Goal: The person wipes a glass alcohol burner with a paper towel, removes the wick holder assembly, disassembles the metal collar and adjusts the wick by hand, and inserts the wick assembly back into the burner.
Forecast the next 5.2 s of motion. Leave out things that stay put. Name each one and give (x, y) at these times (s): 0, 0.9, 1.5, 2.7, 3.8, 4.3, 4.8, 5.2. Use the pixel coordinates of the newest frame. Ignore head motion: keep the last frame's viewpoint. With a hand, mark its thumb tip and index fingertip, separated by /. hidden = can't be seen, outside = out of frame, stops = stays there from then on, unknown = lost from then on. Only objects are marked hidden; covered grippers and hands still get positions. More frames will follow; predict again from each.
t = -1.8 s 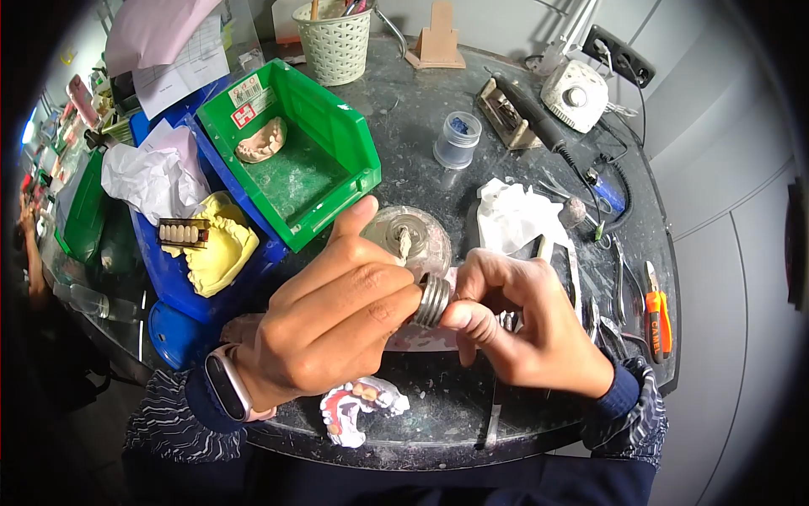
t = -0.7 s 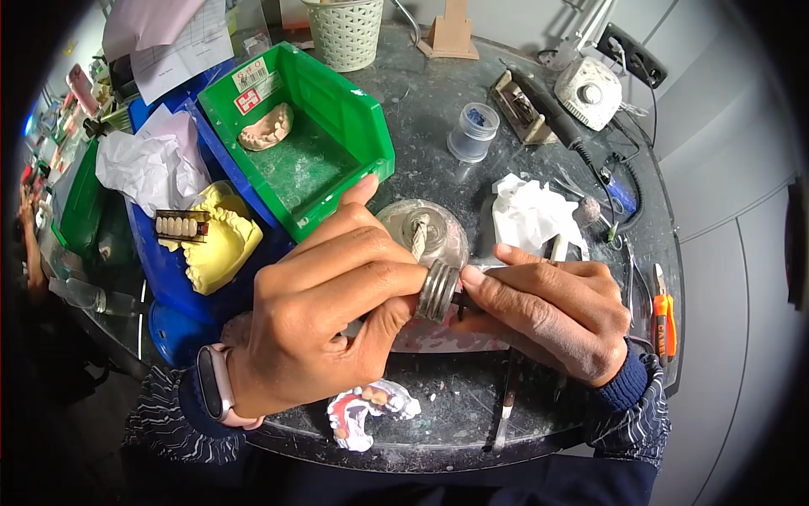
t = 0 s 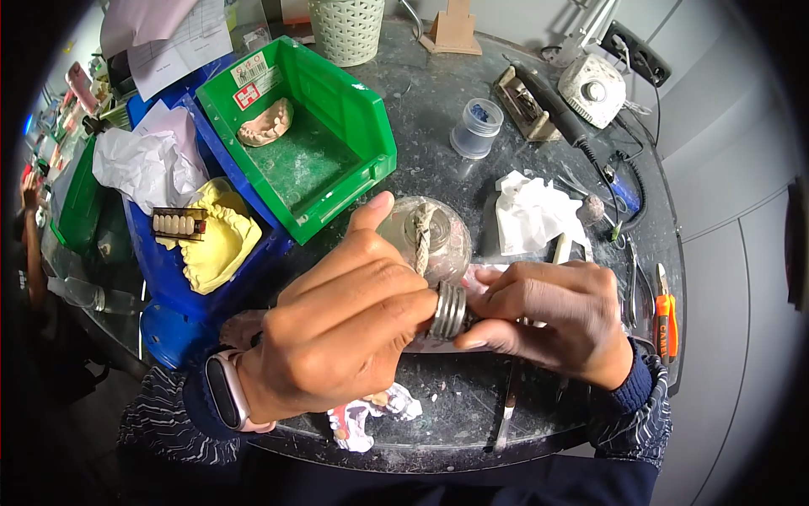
ribbed metal burner cap with wick: (449, 311) (456, 296) (446, 286) (440, 281) (441, 284) (447, 300) (459, 299) (469, 298)
left hand: (409, 297)/(424, 303) (444, 301)/(426, 290) (410, 285)/(427, 282) (414, 273)/(423, 275) (406, 273)/(425, 276) (410, 292)/(433, 291) (425, 297)/(437, 294) (422, 299)/(439, 297)
right hand: (466, 341)/(490, 317) (468, 311)/(493, 293) (467, 321)/(474, 268) (473, 319)/(476, 265) (475, 314)/(469, 279) (464, 333)/(481, 283) (456, 346)/(480, 251) (458, 338)/(469, 267)

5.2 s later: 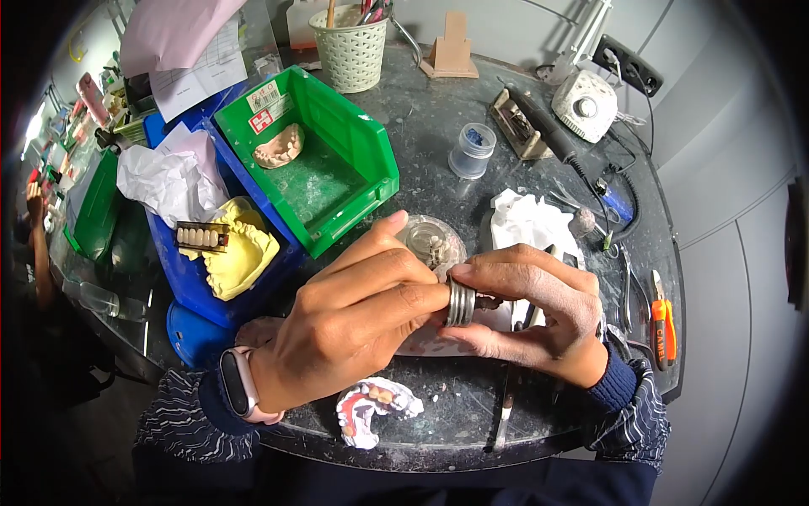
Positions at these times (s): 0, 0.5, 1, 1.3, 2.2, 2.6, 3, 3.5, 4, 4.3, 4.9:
ribbed metal burner cap with wick: (461, 301) (458, 310) (456, 313) (456, 314) (463, 305) (461, 291) (458, 290) (459, 307) (452, 299) (449, 301) (441, 304)
left hand: (421, 303)/(435, 300) (413, 304)/(434, 312) (412, 310)/(435, 316) (411, 307)/(437, 316) (416, 301)/(440, 295) (418, 296)/(432, 285) (425, 306)/(425, 276) (429, 319)/(437, 300) (421, 310)/(431, 290) (416, 309)/(433, 296) (411, 309)/(420, 296)
right hand: (452, 336)/(459, 273) (458, 342)/(454, 282) (459, 343)/(453, 283) (459, 342)/(453, 286) (462, 337)/(462, 275) (471, 324)/(471, 253) (475, 315)/(480, 267) (472, 331)/(476, 287) (471, 319)/(465, 283) (467, 327)/(464, 287) (458, 321)/(467, 284)

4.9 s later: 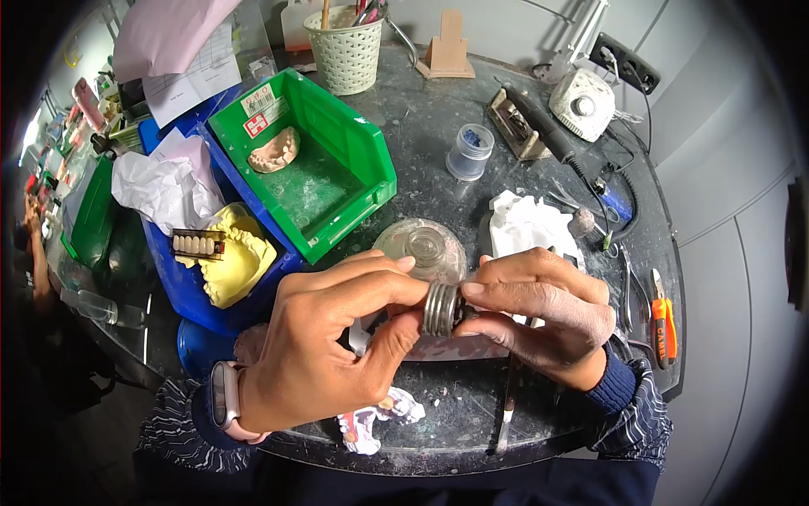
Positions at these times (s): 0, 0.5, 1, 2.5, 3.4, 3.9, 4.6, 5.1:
ribbed metal burner cap with wick: (441, 310) (451, 308) (445, 317) (446, 313) (446, 327) (444, 327) (449, 327) (450, 312)
left hand: (411, 316)/(419, 303) (414, 320)/(429, 299) (415, 328)/(426, 308) (416, 324)/(433, 306) (420, 339)/(423, 321) (421, 342)/(425, 322) (441, 338)/(422, 328) (447, 335)/(428, 307)
right hand: (459, 328)/(467, 290) (464, 334)/(471, 296) (477, 336)/(467, 315) (469, 333)/(468, 315) (468, 354)/(467, 300) (461, 351)/(469, 295) (460, 360)/(470, 283) (477, 333)/(483, 302)

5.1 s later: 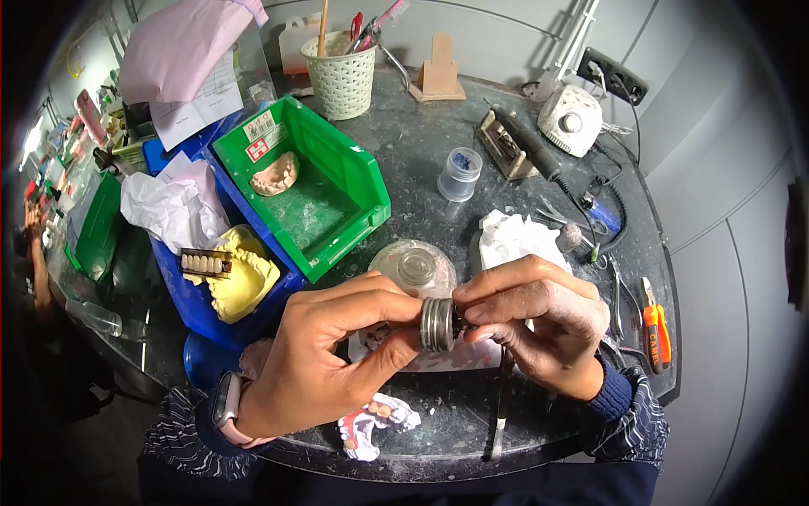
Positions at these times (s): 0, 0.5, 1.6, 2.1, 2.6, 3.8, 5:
left hand: (435, 344)/(418, 320) (433, 342)/(419, 325) (415, 328)/(421, 311) (415, 332)/(421, 331) (410, 335)/(424, 336) (414, 339)/(412, 319) (421, 347)/(415, 318)
right hand: (464, 343)/(468, 314) (448, 377)/(449, 298) (464, 326)/(467, 317) (467, 330)/(460, 329) (465, 332)/(459, 333) (448, 365)/(456, 299) (461, 343)/(458, 315)

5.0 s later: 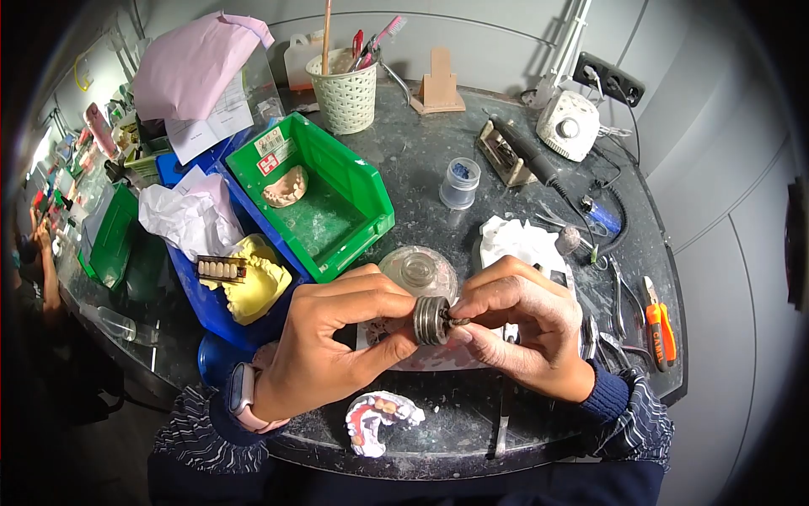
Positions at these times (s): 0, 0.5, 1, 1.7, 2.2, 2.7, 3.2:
ribbed metal burner cap with wick: (432, 320) (441, 318) (479, 245) (426, 265) (415, 269) stops
left hand: (421, 342)/(415, 315) (425, 339)/(423, 311) (372, 279)/(390, 243) (350, 277)/(373, 205) (418, 334)/(359, 191) (420, 332)/(351, 184) (416, 333)/(353, 185)
right hand: (457, 337)/(454, 311) (441, 362)/(450, 281) (469, 291)/(481, 209) (440, 295)/(425, 239) (423, 301)/(409, 249) (418, 297)/(429, 248) (417, 298)/(431, 253)

